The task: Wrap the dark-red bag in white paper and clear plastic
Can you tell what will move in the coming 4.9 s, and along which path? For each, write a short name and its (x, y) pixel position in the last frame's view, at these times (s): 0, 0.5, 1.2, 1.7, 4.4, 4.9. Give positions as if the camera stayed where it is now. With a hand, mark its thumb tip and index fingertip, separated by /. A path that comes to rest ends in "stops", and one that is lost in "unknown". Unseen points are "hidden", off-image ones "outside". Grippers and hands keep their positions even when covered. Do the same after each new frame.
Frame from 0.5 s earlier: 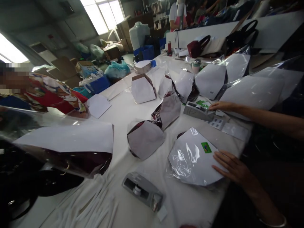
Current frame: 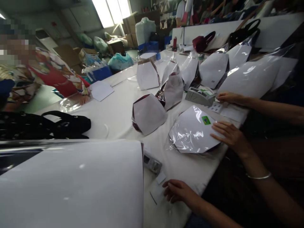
right hand: (167, 185)/(161, 188) (179, 219)/(169, 201) outside/(121, 184) outside/(127, 197) unknown

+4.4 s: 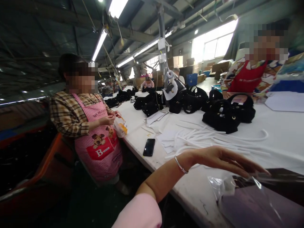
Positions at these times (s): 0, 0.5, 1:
dark-red bag in white paper and clear plastic: (264, 203) outside outside
left hand: (252, 180)/(267, 179) (231, 133)/(226, 133) unknown

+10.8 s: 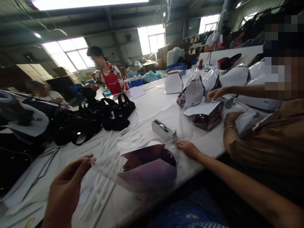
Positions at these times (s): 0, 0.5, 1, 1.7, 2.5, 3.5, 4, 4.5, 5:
dark-red bag in white paper and clear plastic: (147, 167) (147, 167) (135, 173) (140, 175) (142, 169) (150, 166) (158, 159) (156, 157) (148, 139)
small green label card: hidden (187, 145) (191, 116) (141, 137) hidden hidden hidden hidden hidden
left hand: (89, 160)/(87, 158) (90, 162)/(87, 156) (97, 161)/(103, 152) (136, 158)/(139, 158) (94, 156)/(94, 154) (123, 149)/(107, 126) (146, 140)/(146, 143) (141, 140)/(141, 141) (122, 120)/(121, 120)
right hand: (178, 147)/(176, 147) (184, 143)/(185, 145) (195, 118)/(198, 108) (140, 140)/(142, 140) (179, 131)/(182, 127) (182, 126)/(182, 126) (186, 139)/(180, 125) (176, 145)/(171, 144) (166, 126)/(163, 123)

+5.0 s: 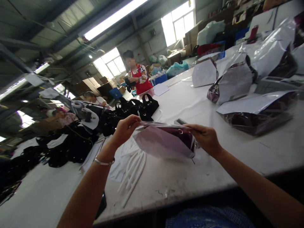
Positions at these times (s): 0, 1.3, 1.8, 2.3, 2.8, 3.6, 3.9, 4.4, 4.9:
dark-red bag in white paper and clear plastic: (165, 141) (169, 173) (170, 171) (167, 172) (167, 169) (169, 175) stops
left hand: (141, 123)/(141, 122) (161, 222)/(151, 196) (157, 196)/(159, 199) (158, 194)/(159, 201) (161, 197)/(161, 186) (167, 194)/(168, 186) unknown
right hand: (187, 129)/(183, 125) (186, 197)/(189, 195) (183, 196)/(185, 193) (168, 211)/(157, 204) (169, 199)/(163, 180) (188, 128)/(191, 128) (187, 129)/(189, 130) (198, 131)/(200, 133) (199, 139)/(203, 140)

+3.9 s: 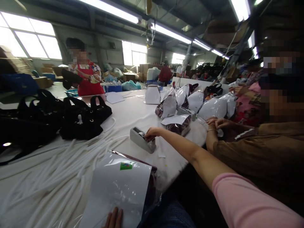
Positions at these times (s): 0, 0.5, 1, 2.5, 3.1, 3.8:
right hand: (142, 137)/(144, 138) (152, 137)/(154, 139) (154, 144)/(156, 145) (114, 195)/(104, 191) (129, 166)/(128, 154) (145, 171)/(147, 159)

